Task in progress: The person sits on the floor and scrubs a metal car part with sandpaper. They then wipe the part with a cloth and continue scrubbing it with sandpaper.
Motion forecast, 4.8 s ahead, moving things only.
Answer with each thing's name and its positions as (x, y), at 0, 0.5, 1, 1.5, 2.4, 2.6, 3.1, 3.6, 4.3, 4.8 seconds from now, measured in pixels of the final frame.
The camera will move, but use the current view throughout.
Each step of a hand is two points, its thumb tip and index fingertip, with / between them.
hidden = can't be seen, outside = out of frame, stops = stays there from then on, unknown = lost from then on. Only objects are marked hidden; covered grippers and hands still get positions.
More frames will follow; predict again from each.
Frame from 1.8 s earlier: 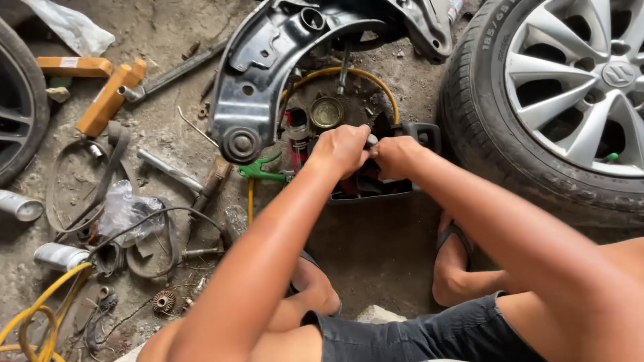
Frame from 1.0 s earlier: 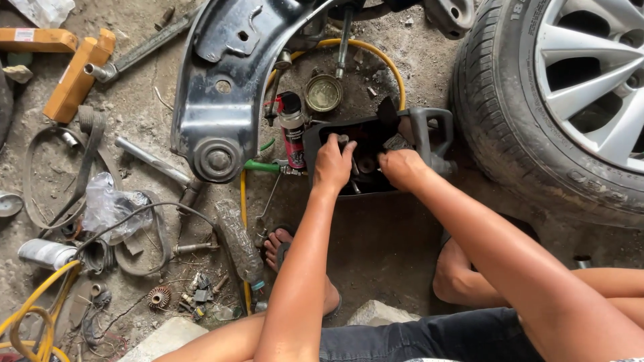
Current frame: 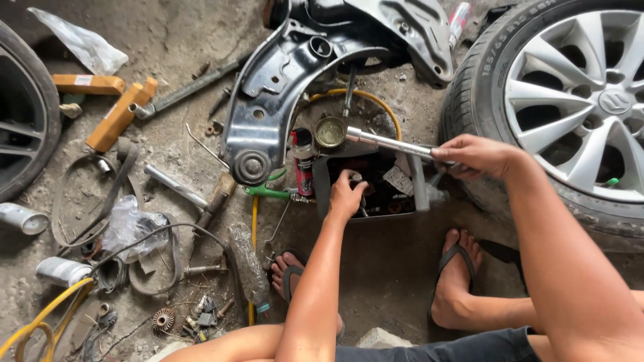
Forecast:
long chrome socket extension bar: (404, 147) (422, 86) (422, 67) (491, 45) (379, 144) (369, 157) (351, 169) (353, 164) (365, 142) (358, 119)
small dark metal pin bolt: (360, 196) (364, 164) (364, 82) (351, 63) (360, 185) hidden hidden hidden hidden hidden
crumpled silver grease tube: (399, 180) (399, 180) (399, 180) (399, 180) (399, 180) (399, 180) hidden hidden (423, 90) (419, 109)
left hand: (365, 183)/(357, 176) (356, 140)/(366, 140) (360, 85)/(370, 67) (352, 85)/(356, 48) (364, 189)/(359, 178) (360, 161)/(365, 156) (351, 160)/(360, 154) (351, 156)/(360, 150) (367, 111)/(378, 126) (355, 93)/(377, 104)
right hand: (432, 152)/(440, 171) (428, 93)/(414, 111) (421, 94)/(424, 75) (469, 72)/(477, 45) (373, 151)/(372, 145) (365, 161)/(363, 156) (391, 181)/(389, 177) (385, 189)/(380, 177) (421, 89)/(431, 78) (420, 117)/(405, 84)

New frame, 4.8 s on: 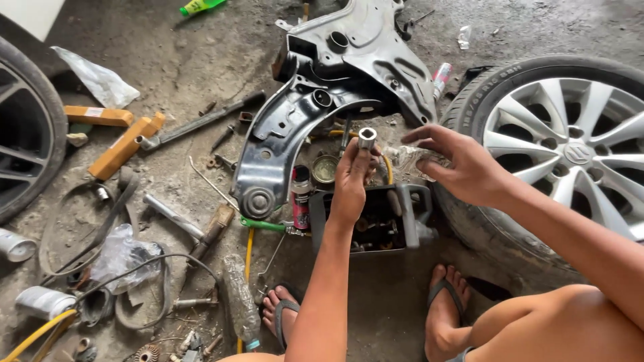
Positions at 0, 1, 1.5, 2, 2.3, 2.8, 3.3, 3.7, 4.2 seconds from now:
long chrome socket extension bar: (363, 166) (375, 191) (374, 195) (380, 196) (376, 195) (374, 186) (368, 184) stops
crumpled silver grease tube: (415, 158) (428, 138) (421, 143) (417, 142) (416, 150) (409, 150) (402, 145) (402, 151) (410, 161)
left hand: (361, 144)/(379, 154) (381, 152)/(392, 149) (370, 148)/(385, 143) (379, 148)/(385, 144) (366, 147)/(374, 148) (370, 149)/(377, 141) (369, 156)/(366, 144) (360, 153)/(365, 146) (371, 159)/(374, 143)
right hand: (415, 166)/(402, 137) (421, 145)/(422, 129) (413, 151)/(414, 132) (411, 145)/(409, 132) (411, 153)/(403, 138) (409, 160)/(406, 143) (400, 152)/(399, 137) (400, 157)/(396, 144) (402, 168)/(396, 153)

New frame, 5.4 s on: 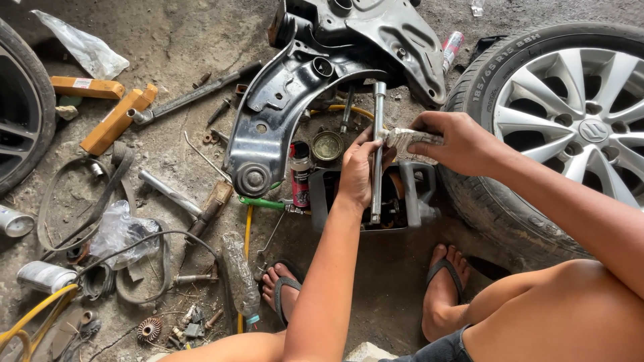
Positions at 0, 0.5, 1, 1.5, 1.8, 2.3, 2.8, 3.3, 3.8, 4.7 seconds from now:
long chrome socket extension bar: (377, 153) (385, 155) (373, 151) (341, 163) (343, 168) (342, 165) (378, 149) (368, 174) stops
crumpled silver grease tube: (414, 141) (416, 138) (413, 139) (392, 206) (389, 221) stops
dark red sandpaper piece: hidden hidden hidden hidden hidden hidden (410, 146) (412, 130) (387, 150) (372, 145)
left hand: (380, 140)/(379, 126) (380, 140)/(386, 131) (369, 139)/(376, 135) (340, 143)/(353, 146) (341, 149)/(355, 152) (346, 147)/(353, 151) (386, 124)/(394, 131) (385, 150)/(370, 154) (373, 169)/(380, 149) (342, 155)/(378, 144)
right hand: (408, 149)/(411, 135) (416, 146)/(418, 132) (416, 142)/(417, 131) (396, 202)/(397, 196) (363, 194)/(362, 184) (356, 206)/(357, 198) (399, 125)/(395, 122) (405, 137)/(418, 94) (398, 143)/(383, 136) (389, 141)/(391, 140)

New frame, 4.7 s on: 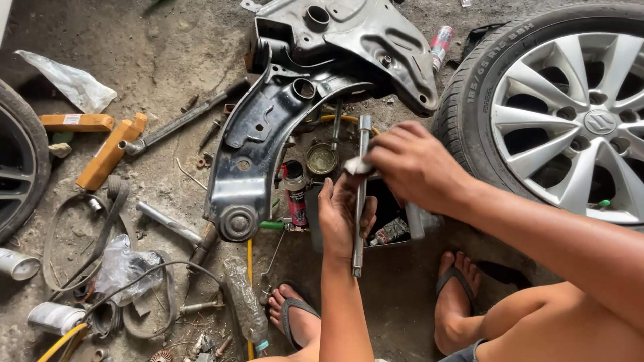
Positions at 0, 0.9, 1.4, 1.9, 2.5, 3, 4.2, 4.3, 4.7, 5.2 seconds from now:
dark red sandpaper piece: (355, 172) (357, 197) (356, 177) (355, 174) (353, 175) (355, 177) (347, 199) (352, 178) (361, 170) (360, 185)
left hand: (329, 179)/(365, 164) (332, 184)/(362, 163) (332, 183)/(357, 159) (337, 186)/(362, 166) (334, 180)/(365, 163) (329, 182)/(371, 167) (355, 183)/(368, 170) (365, 186)/(372, 171) (360, 183)/(374, 173) (358, 183)/(362, 174)
right hand: (374, 167)/(375, 164) (372, 194)/(370, 189) (381, 175)/(377, 169) (374, 174)/(375, 168) (373, 166)/(362, 164) (377, 173)/(367, 169) (362, 192)/(356, 189) (367, 173)/(366, 170) (378, 166)/(379, 160) (375, 177)/(370, 173)

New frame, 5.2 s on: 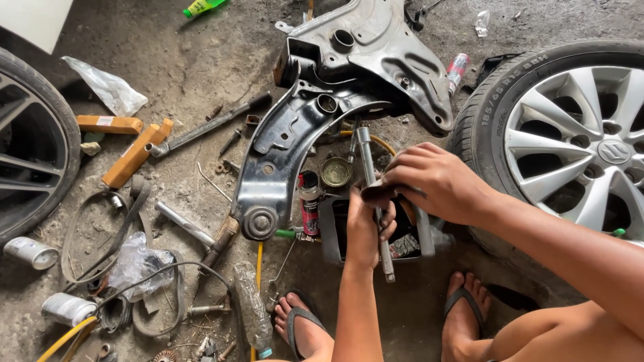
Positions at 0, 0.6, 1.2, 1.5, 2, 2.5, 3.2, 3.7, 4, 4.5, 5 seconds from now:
dark red sandpaper piece: (378, 194) (381, 169) (369, 183) (366, 198) (369, 174) (369, 190) (376, 176) (361, 204) (368, 189) (358, 205) (376, 178)
left hand: (375, 193)/(379, 185) (374, 191)/(380, 179) (373, 191)/(391, 188) (372, 192)/(386, 200) (382, 195)/(395, 183) (377, 198)/(384, 183) (382, 196)/(386, 189) (378, 201)/(384, 189) (377, 198)/(385, 189) (369, 197)/(385, 194) (375, 197)/(381, 180)
right hand: (392, 187)/(388, 183) (400, 174)/(404, 168) (388, 183)/(390, 181) (382, 195)/(385, 194) (386, 174)/(389, 169) (385, 189)/(388, 185) (396, 176)/(401, 173) (373, 200)/(379, 201) (384, 188)/(390, 185) (372, 200)/(376, 199) (392, 176)/(393, 170)

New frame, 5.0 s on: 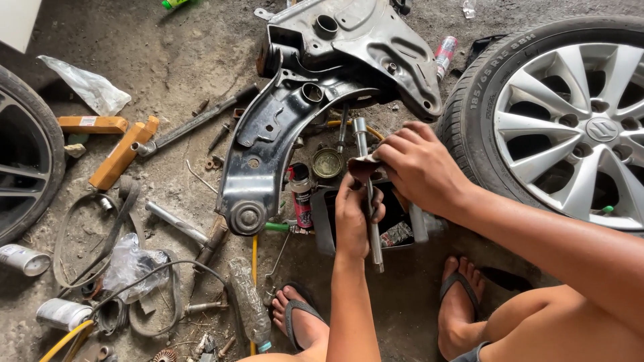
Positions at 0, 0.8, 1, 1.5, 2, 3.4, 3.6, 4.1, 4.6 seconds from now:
dark red sandpaper piece: (363, 167) (369, 171) (356, 190) (365, 168) (351, 197) (368, 162) (350, 196) (365, 167) (357, 185)
right hand: (380, 164)/(381, 158) (389, 172)/(392, 167) (376, 184)/(377, 186) (386, 168)/(388, 163) (368, 193)/(365, 190) (387, 164)/(390, 158) (370, 193)/(367, 186) (382, 165)/(387, 160) (378, 182)/(380, 178)

